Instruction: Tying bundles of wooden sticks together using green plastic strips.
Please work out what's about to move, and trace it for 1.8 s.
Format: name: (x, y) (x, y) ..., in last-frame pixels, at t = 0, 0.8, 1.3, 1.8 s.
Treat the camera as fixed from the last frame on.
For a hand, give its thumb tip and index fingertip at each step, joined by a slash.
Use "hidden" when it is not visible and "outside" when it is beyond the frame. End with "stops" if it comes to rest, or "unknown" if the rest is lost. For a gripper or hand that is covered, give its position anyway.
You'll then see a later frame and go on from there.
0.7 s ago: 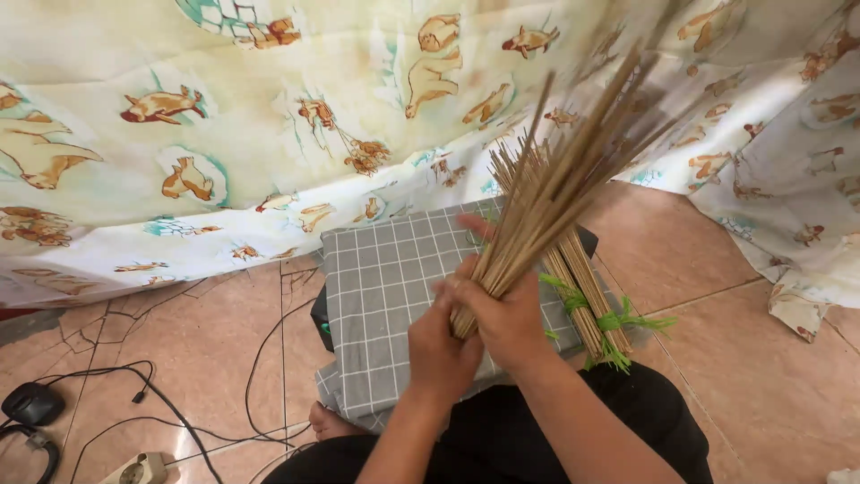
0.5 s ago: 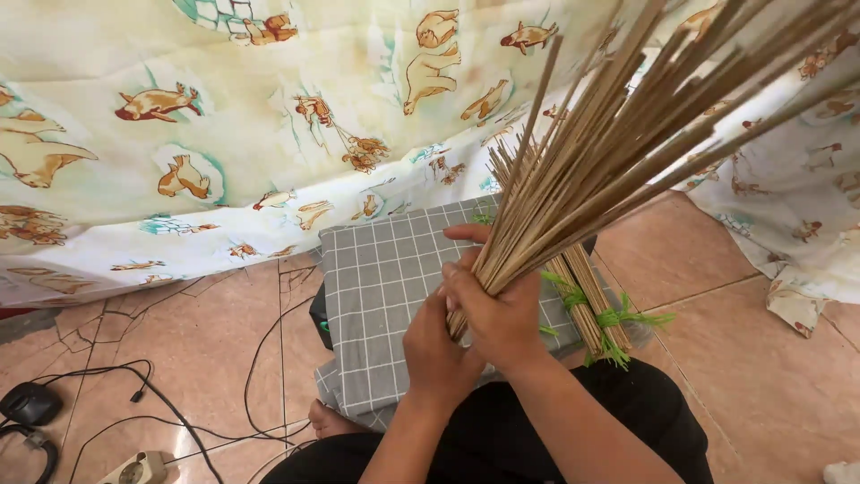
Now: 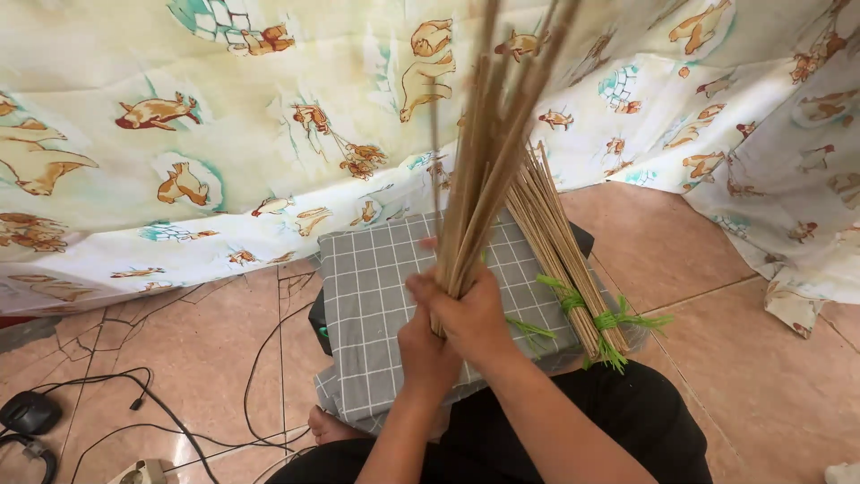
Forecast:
loose bundle of wooden sticks: (477, 181) (417, 224) (500, 225) (322, 238)
green plastic strip: (521, 324) (480, 284) (483, 356) (406, 335)
left hand: (458, 315)/(442, 285) (456, 326)/(457, 299) (462, 369)/(478, 353) (380, 312)/(381, 316)
right hand: (431, 279)/(433, 256) (505, 330)/(496, 321) (508, 352)/(493, 338) (519, 333)/(514, 314)

